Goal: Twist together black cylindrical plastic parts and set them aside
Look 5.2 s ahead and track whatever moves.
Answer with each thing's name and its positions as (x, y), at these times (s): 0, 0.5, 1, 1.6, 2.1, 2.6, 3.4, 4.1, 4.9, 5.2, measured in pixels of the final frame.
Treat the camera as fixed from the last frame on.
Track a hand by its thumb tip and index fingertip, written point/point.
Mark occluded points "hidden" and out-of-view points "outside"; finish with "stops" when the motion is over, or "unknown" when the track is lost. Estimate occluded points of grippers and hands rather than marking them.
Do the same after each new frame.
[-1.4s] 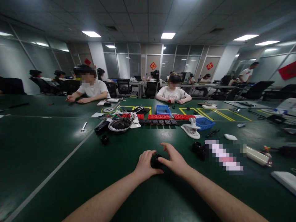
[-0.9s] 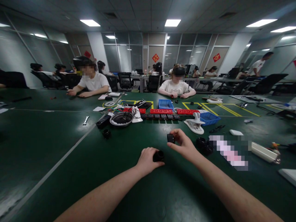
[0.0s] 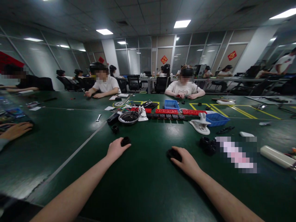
black cylindrical plastic fitting: (125, 142) (120, 134) (122, 130) stops
small black cylindrical plastic part: (173, 154) (173, 154) (173, 154) (171, 153) (158, 143) (132, 122) (120, 124) (122, 126) hidden hidden
left hand: (130, 144)/(126, 141) (124, 137)/(119, 134) (126, 132)/(120, 127) (162, 158)/(162, 145) (160, 149)/(161, 139) (136, 126)/(131, 121) (124, 125)/(120, 120) (126, 128)/(123, 123) (152, 142)/(150, 129) (168, 166)/(171, 149)
right hand: (173, 159)/(172, 148) (173, 159)/(172, 148) (173, 159)/(171, 148) (171, 159)/(172, 142) (179, 150)/(178, 143) (178, 151)/(177, 145) (176, 151)/(174, 149) (176, 151)/(174, 150) (177, 150)/(174, 148) (202, 133)/(204, 127)

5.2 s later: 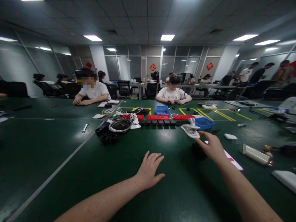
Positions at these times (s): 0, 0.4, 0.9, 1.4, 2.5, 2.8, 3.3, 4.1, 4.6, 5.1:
black plastic fitting with threaded collar: (197, 149) (198, 147) (175, 147) (157, 166) stops
left hand: (165, 177)/(166, 157) (163, 175)/(164, 157) (162, 175)/(160, 155) (160, 176)/(156, 158) (161, 168)/(158, 157) (160, 170)/(159, 156) (161, 172)/(160, 160) (162, 173)/(161, 161) (163, 174)/(161, 162) (161, 171)/(160, 160)
right hand: (194, 139)/(196, 133) (195, 145)/(195, 141) (176, 149)/(173, 141) (158, 176)/(157, 155) (158, 168)/(163, 165) (160, 176)/(158, 163) (162, 174)/(163, 167) (164, 176)/(159, 165) (163, 175)/(161, 166) (158, 172)/(160, 159)

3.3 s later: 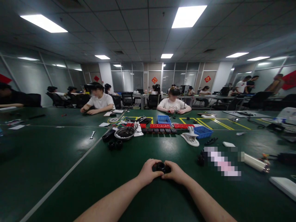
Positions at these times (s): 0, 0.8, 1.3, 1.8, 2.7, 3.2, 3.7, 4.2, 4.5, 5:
right hand: (163, 178)/(164, 171) (165, 179)/(160, 169) (163, 179)/(162, 170) (159, 176)/(161, 164) (160, 176)/(163, 171) (162, 180)/(156, 170) (162, 180)/(162, 173) (159, 179)/(161, 169) (162, 181)/(158, 169) (163, 182)/(164, 173)

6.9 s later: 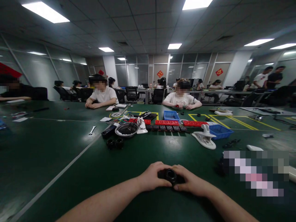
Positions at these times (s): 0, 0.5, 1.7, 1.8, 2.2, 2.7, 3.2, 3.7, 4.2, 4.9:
right hand: (175, 191)/(168, 176) (169, 187)/(172, 176) (171, 188)/(175, 178) (170, 186)/(174, 177) (176, 192)/(170, 176) (174, 193)/(174, 179) (171, 189)/(170, 172) (177, 188)/(171, 179) (171, 185)/(176, 179) (177, 191)/(173, 181)

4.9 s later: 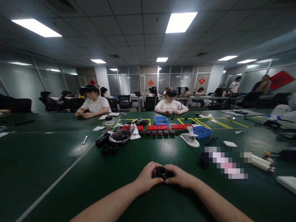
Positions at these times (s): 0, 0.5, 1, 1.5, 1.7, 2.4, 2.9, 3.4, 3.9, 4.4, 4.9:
right hand: (166, 183)/(163, 176) (160, 185)/(160, 166) (165, 182)/(161, 174) (159, 180)/(163, 171) (162, 184)/(159, 170) (162, 183)/(165, 174) (163, 185)/(160, 170) (165, 181)/(161, 174) (159, 178)/(163, 171) (167, 187)/(161, 177) (160, 183)/(164, 176)

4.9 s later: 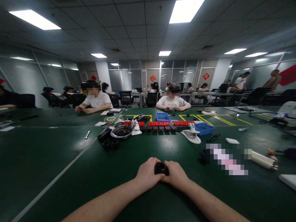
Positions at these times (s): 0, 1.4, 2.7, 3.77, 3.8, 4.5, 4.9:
left hand: (163, 176)/(161, 164) (162, 173)/(158, 163) (162, 173)/(160, 162) (161, 172)/(160, 161) (161, 172)/(160, 162) (161, 173)/(162, 162) (162, 170)/(159, 160)
right hand: (160, 178)/(164, 171) (158, 174)/(164, 168) (158, 175)/(162, 166) (157, 175)/(163, 166) (158, 177)/(162, 166) (164, 176)/(163, 171) (159, 171)/(165, 168)

